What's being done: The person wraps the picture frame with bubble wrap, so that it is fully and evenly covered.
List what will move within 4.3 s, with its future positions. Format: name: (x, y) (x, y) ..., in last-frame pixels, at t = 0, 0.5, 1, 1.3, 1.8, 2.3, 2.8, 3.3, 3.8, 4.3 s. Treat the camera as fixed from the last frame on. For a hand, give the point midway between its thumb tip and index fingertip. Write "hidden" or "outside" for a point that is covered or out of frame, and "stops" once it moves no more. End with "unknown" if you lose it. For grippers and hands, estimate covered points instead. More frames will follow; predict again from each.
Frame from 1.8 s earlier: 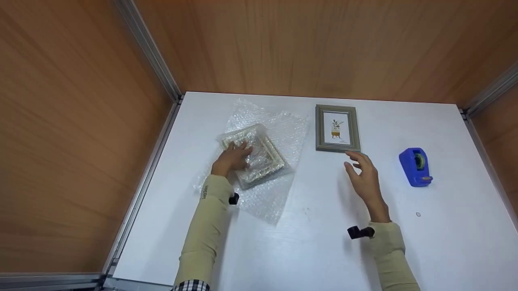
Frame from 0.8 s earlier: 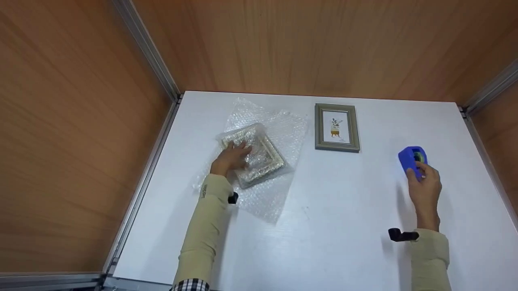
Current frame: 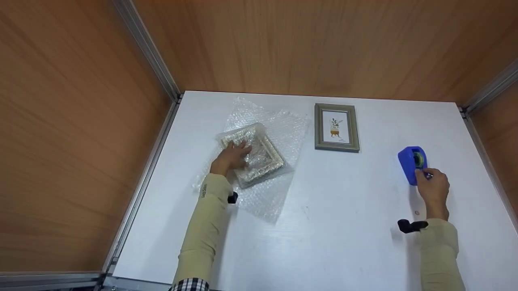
piece of clear tape: hidden (421, 169) (422, 170) (422, 170) (425, 173) (428, 178) (427, 178) (426, 181) stops

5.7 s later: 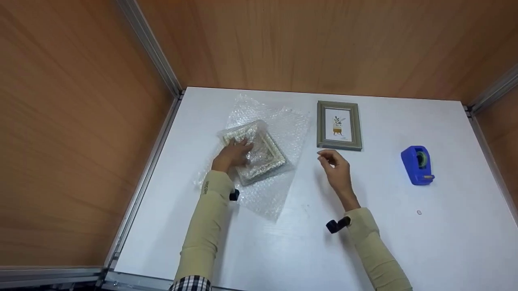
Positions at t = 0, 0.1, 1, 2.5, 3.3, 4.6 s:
piece of clear tape: (319, 154) (310, 155) (263, 143) (257, 144) (256, 147) hidden
right hand: (315, 155) (306, 156) (260, 146) (256, 140) (257, 145) (256, 154)

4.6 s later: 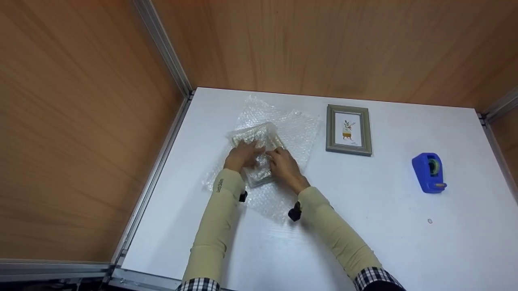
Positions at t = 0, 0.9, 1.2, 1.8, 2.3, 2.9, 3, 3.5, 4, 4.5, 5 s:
left hand: (258, 156) (258, 156) (258, 156) (258, 156) (258, 156) (258, 155) (257, 154) (252, 144) (233, 153) (237, 155) (240, 152)
right hand: (265, 156) (261, 160) (261, 162) (260, 162) (262, 167) (268, 165) (270, 163) (280, 155) (286, 153) stops

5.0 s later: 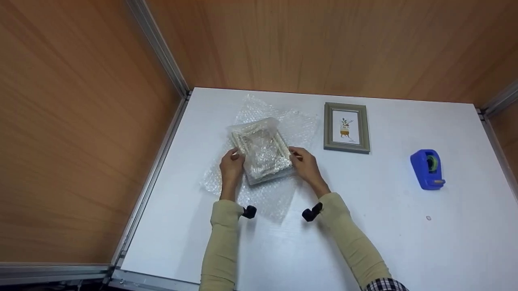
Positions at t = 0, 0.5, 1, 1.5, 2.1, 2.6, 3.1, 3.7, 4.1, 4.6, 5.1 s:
bubble-wrapped picture frame: (261, 151) (281, 155) (309, 165) (331, 181) (342, 191) (348, 193) (350, 195) stops
left hand: (237, 151) (254, 153) (279, 163) (301, 176) (313, 184) (319, 186) (321, 187) (322, 188) (319, 185) (313, 154) (320, 144)
right hand: (286, 152) (307, 158) (335, 171) (358, 194) (367, 206) (374, 210) (376, 211) (377, 211) (385, 202) (390, 170) (377, 152)

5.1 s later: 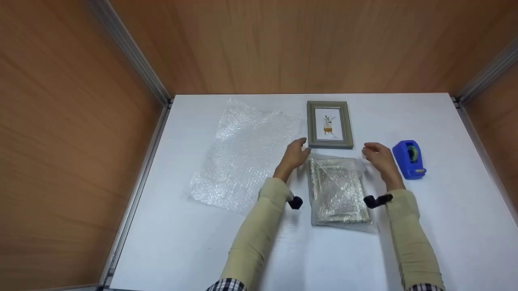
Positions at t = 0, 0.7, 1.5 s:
right hand: (360, 147) (349, 145) (352, 139)

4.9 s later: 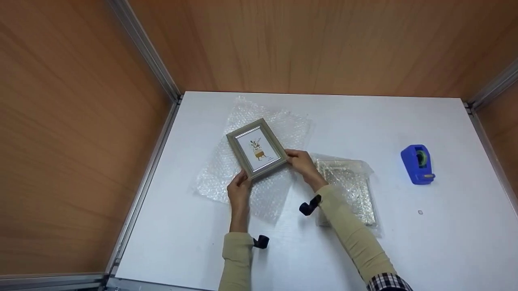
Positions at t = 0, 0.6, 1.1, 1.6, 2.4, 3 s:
right hand: (281, 154) (281, 155) (280, 154) (302, 126) (293, 127) (264, 141)

